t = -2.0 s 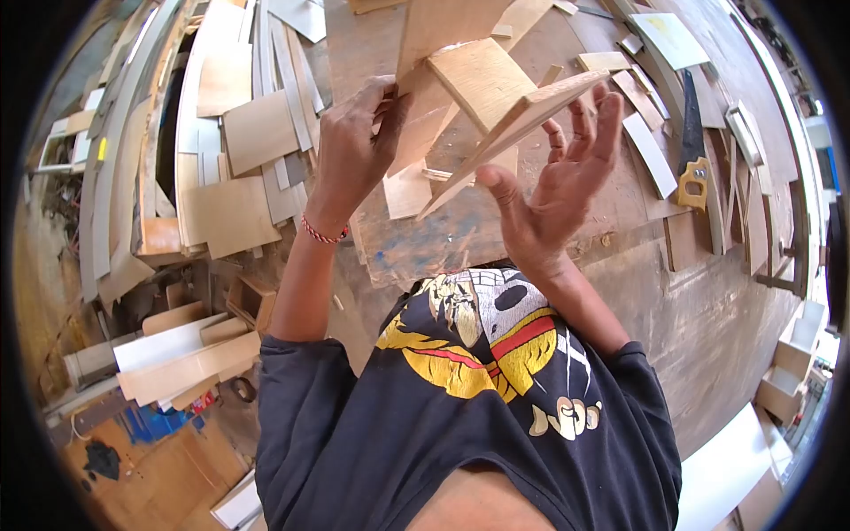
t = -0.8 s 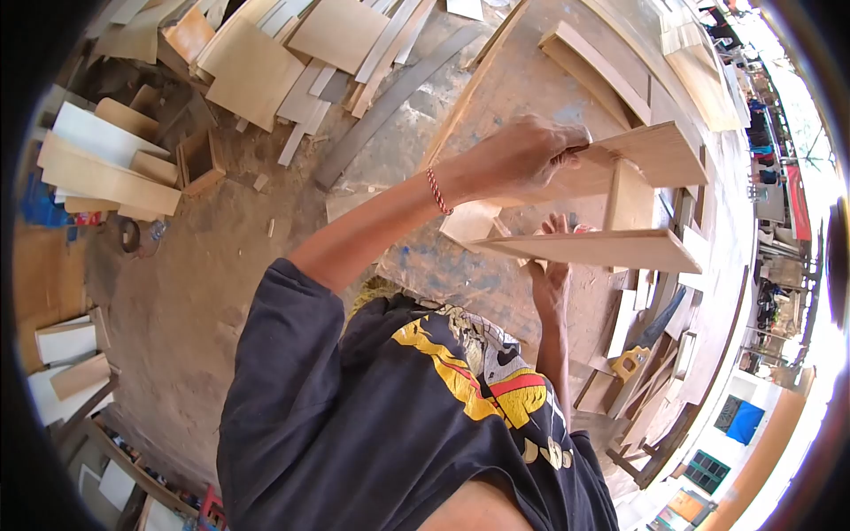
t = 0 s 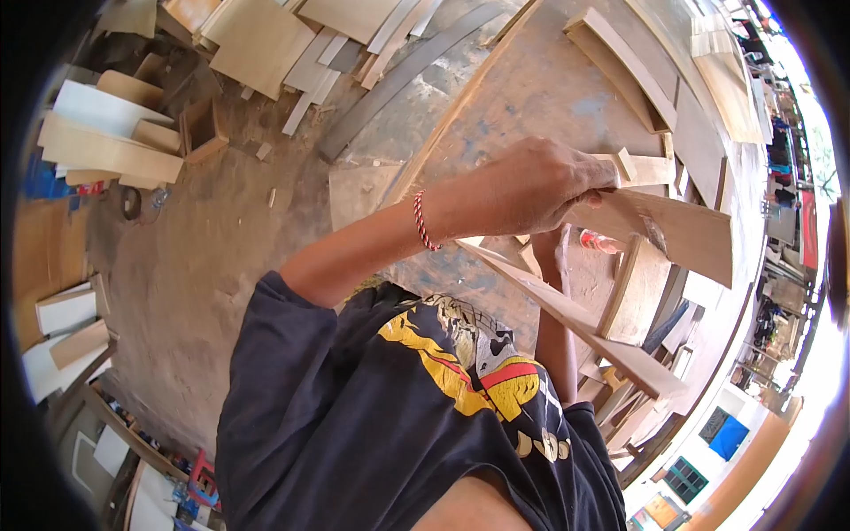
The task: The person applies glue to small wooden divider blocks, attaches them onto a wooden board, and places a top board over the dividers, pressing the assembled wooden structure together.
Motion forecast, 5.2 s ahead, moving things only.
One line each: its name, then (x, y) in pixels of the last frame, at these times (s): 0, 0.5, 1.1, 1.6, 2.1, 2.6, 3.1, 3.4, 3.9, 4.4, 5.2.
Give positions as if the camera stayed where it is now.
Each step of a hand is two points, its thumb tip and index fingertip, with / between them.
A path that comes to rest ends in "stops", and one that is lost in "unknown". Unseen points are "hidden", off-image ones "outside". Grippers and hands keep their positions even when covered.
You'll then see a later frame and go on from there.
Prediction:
long pinkish plywood board with glue marks: (631, 223) (619, 206) (610, 205) (619, 210) (612, 190) (586, 185) (496, 174) (523, 182) (590, 178) (615, 181) (620, 197)
long brown plywood board: (578, 321) (565, 307) (550, 295) (573, 285) (540, 320) (424, 358) (395, 357) (413, 362) (547, 304) (575, 293) (561, 303)
small square wooden divider block: (635, 292) (654, 300) (622, 315) (601, 288) (580, 263) (560, 240) stops
left hand: (589, 199)/(599, 185) (433, 237)/(438, 212) (469, 274)/(462, 254) (500, 288)/(498, 241) (501, 290)/(473, 251) (493, 275)/(444, 241) (482, 268)/(441, 234) (479, 265)/(438, 232) (483, 262)/(438, 234) (481, 261)/(437, 231) (476, 263)/(435, 230)
right hand: (521, 211)/(533, 201) (505, 197)/(512, 188) (500, 199)/(513, 186) (498, 199)/(511, 189) (498, 199)/(510, 186) (499, 204)/(505, 191) (512, 208)/(511, 190) (511, 210)/(511, 183) (497, 201)/(501, 189) stops

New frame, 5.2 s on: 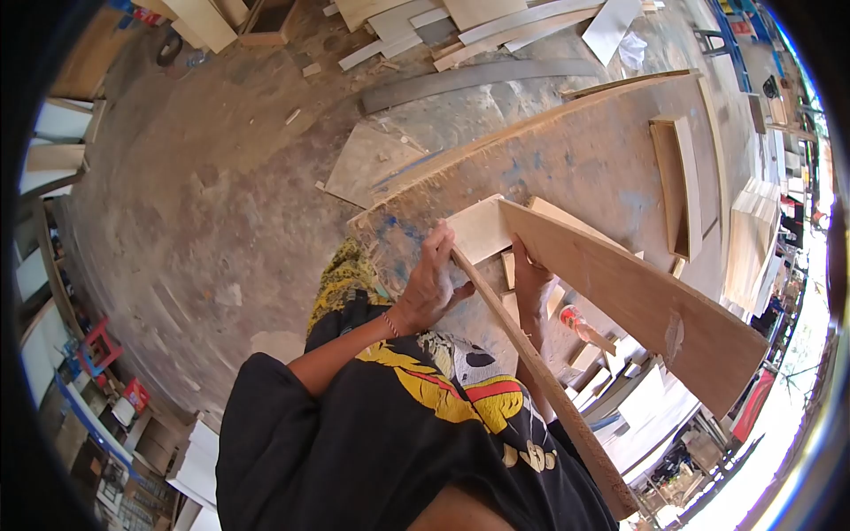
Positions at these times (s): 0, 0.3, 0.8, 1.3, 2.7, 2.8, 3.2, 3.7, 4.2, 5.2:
long pinkish plywood board with glue marks: (631, 295) (629, 300) (637, 310) (651, 284) (657, 284) (654, 277) (677, 305) (680, 303) (680, 303) (675, 274)
long brown plywood board: (535, 365) (527, 364) (450, 376) (491, 331) (402, 230) (411, 227) (486, 201) (555, 232) (540, 356) (579, 312)
left hand: (468, 284)/(455, 231) (469, 284)/(456, 230) (471, 275)/(446, 228) (470, 282)/(450, 221) (474, 280)/(460, 232) (477, 284)/(457, 229) (477, 279)/(459, 229) (470, 278)/(463, 230) (441, 267)/(453, 224) (506, 280)/(556, 239)
right hand: (515, 237)/(526, 231) (516, 238)/(523, 232) (518, 240)/(526, 231) (524, 239)/(532, 233) (525, 267)/(560, 229) (522, 266)/(557, 228) (544, 276)/(582, 256) (475, 282)/(487, 270) (495, 305)/(501, 298) (511, 312)/(520, 301)

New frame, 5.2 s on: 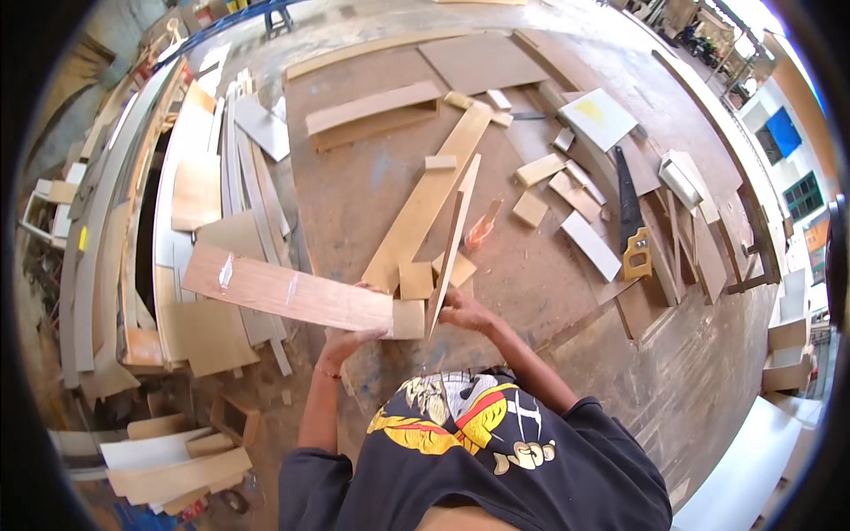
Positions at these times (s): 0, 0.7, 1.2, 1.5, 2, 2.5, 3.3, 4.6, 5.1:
long pinkish plywood board with glue marks: (292, 293) (461, 242) (494, 288) (500, 284) (505, 280) (512, 277) (501, 288) stops
long brown plywood board: (453, 243) (540, 307) (531, 311) (523, 303) (521, 315) stops
small square wooden divider block: (457, 268) (457, 268) (457, 268) (457, 268) (457, 268) (457, 268) (446, 272) (540, 295) (537, 294)
left hand: (385, 333)/(368, 285) (436, 350)/(439, 328) (448, 308)/(458, 321) (445, 288)/(466, 312) (457, 285)/(468, 311) (464, 280)/(465, 300) (417, 310)/(447, 316) (536, 304)/(508, 297) (533, 304)/(535, 298)
right hand: (431, 317)/(427, 306) (495, 351)/(505, 301) (519, 344)/(496, 328) (502, 342)/(489, 337) (513, 352)/(507, 356) (522, 361)/(523, 363) (462, 270)/(421, 248) (565, 305)/(533, 264) (562, 312)/(532, 265)

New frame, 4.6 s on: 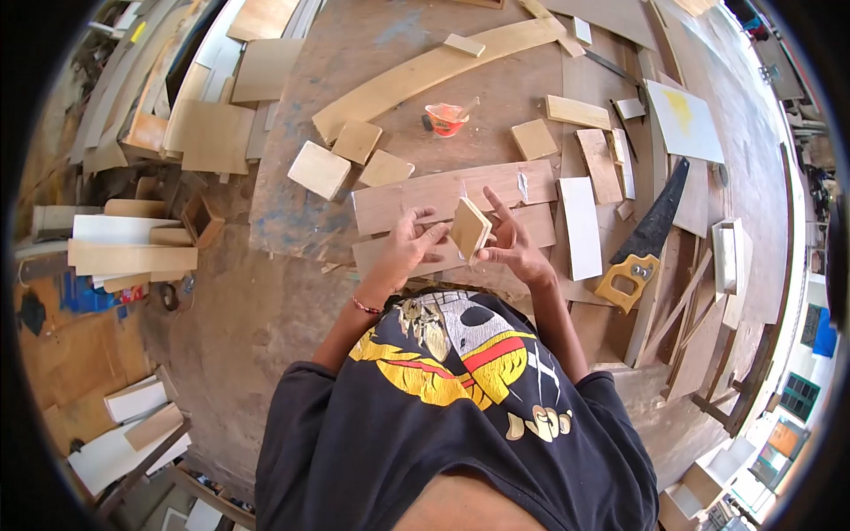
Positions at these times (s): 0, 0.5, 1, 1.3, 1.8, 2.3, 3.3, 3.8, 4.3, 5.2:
small square wooden divider block: (469, 228) (465, 224) (489, 224) (480, 250) (469, 245) (468, 245) (469, 241) (466, 241) (437, 245) (489, 232)
left hand: (448, 232)/(432, 207) (449, 230)/(460, 228) (458, 224)/(450, 171) (436, 264)/(430, 213) (437, 270)/(435, 219) (446, 272)/(438, 213) (445, 269)/(433, 211) (437, 256)/(430, 209) (367, 171)/(353, 165) (448, 266)/(442, 219)
right hand: (478, 256)/(486, 191) (469, 261)/(483, 190) (497, 243)/(504, 227) (477, 264)/(492, 260) (465, 259)/(478, 256) (463, 257)/(474, 254) (465, 263)/(468, 204) (467, 268)/(469, 203) (470, 243)/(458, 202) (489, 256)/(492, 200)

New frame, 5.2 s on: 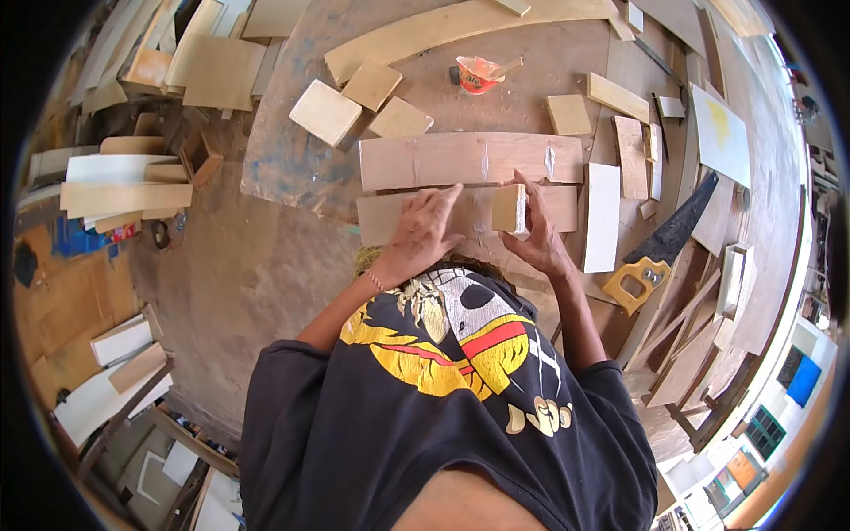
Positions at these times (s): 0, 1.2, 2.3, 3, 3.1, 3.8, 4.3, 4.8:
small square wooden divider block: (509, 208) (489, 218) stops
small square wooden divider block: (400, 119) (400, 119) (400, 119) (401, 120) (399, 118) (568, 209) (557, 211) (554, 210)
left hand: (457, 238)/(459, 185) (474, 236)/(462, 176) (418, 165)/(395, 139) (359, 126)/(354, 107) (352, 123)/(353, 104) (528, 174)/(550, 167) (520, 173)/(541, 175) (525, 176)/(540, 178)
right hand: (504, 233)/(517, 173) (490, 240)/(489, 184) (472, 155)/(467, 133) (407, 112)/(418, 110) (408, 109)/(415, 108) (566, 226)/(579, 223) (552, 230)/(565, 230) (550, 228)/(562, 228)

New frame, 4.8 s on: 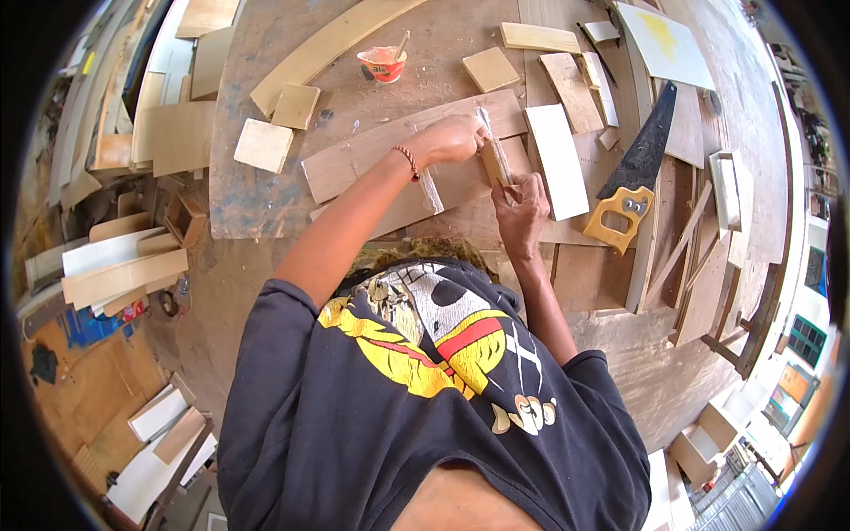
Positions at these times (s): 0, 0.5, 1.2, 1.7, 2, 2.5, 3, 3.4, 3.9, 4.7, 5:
small square wooden divider block: (295, 106) (295, 106) (295, 106) (295, 106) (295, 106) (295, 106) (301, 96) (300, 106) (343, 222) (351, 211) (351, 221)
left hand: (458, 141)/(477, 139) (460, 142)/(480, 140) (502, 154)/(482, 149) (498, 157)/(484, 147) (499, 157)/(486, 118) (395, 90)/(383, 78) (317, 105)/(272, 84) (317, 118)/(259, 88) (346, 251)/(300, 189) (310, 236)/(318, 225) (323, 236)/(324, 222)
right hand: (498, 183)/(510, 179) (495, 191)/(512, 166) (492, 189)/(504, 180) (491, 189)/(502, 179) (484, 195)/(514, 162) (424, 138)/(434, 114) (345, 157)/(336, 134) (382, 156)/(373, 110) (367, 258)/(347, 174) (374, 212)/(339, 201) (355, 254)/(343, 206)

